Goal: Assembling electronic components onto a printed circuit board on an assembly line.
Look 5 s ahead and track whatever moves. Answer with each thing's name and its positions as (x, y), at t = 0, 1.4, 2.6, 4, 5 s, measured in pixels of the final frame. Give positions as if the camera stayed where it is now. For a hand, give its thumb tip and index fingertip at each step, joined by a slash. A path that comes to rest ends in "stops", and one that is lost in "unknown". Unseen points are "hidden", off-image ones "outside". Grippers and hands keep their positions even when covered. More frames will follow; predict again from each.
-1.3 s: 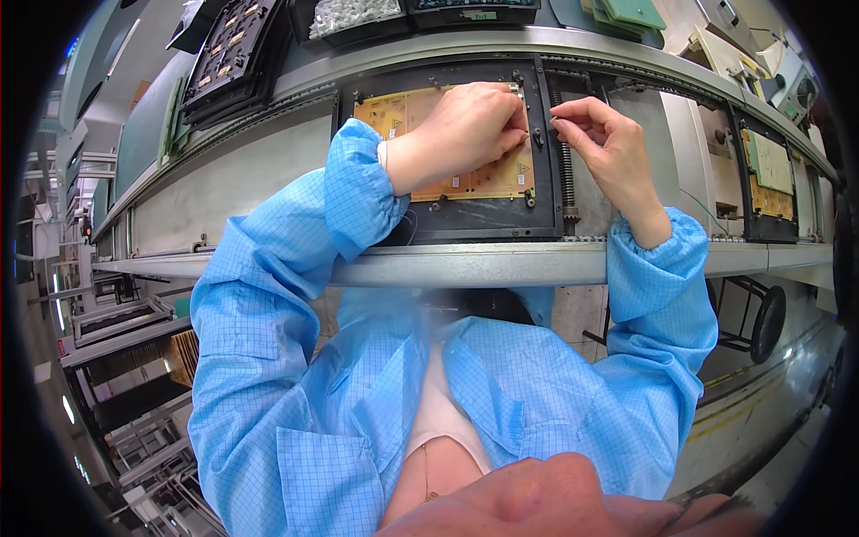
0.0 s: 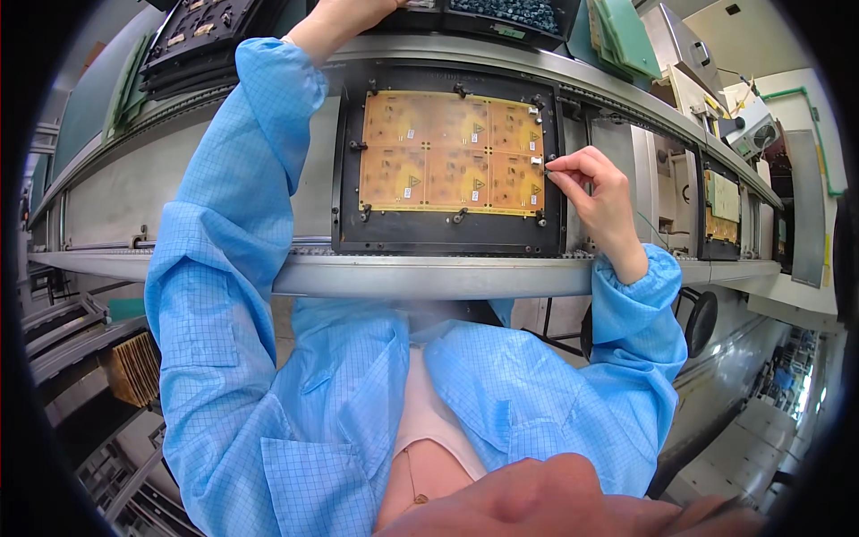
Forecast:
small dark component: hidden hidden hidden (497, 112) (475, 112)
left hand: outside (387, 89)/(397, 79) (443, 97)/(453, 87) (395, 0)/outside (400, 41)/(410, 34)
right hand: (557, 174)/(554, 167) (579, 146)/(573, 130) outside (509, 115)/(496, 103) (492, 112)/(486, 105)

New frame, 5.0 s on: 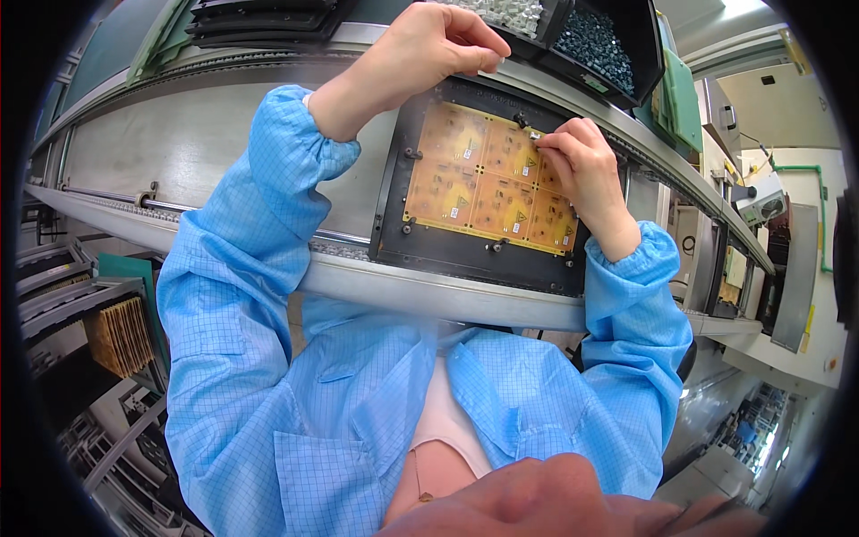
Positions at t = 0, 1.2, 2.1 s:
small white connector: (498, 62) (515, 168) (510, 140)
left hand: (493, 58)/(500, 54) (505, 169)/(515, 159) outside
right hand: (550, 146)/(546, 138) (580, 57)/(571, 55) (570, 148)/(556, 141)

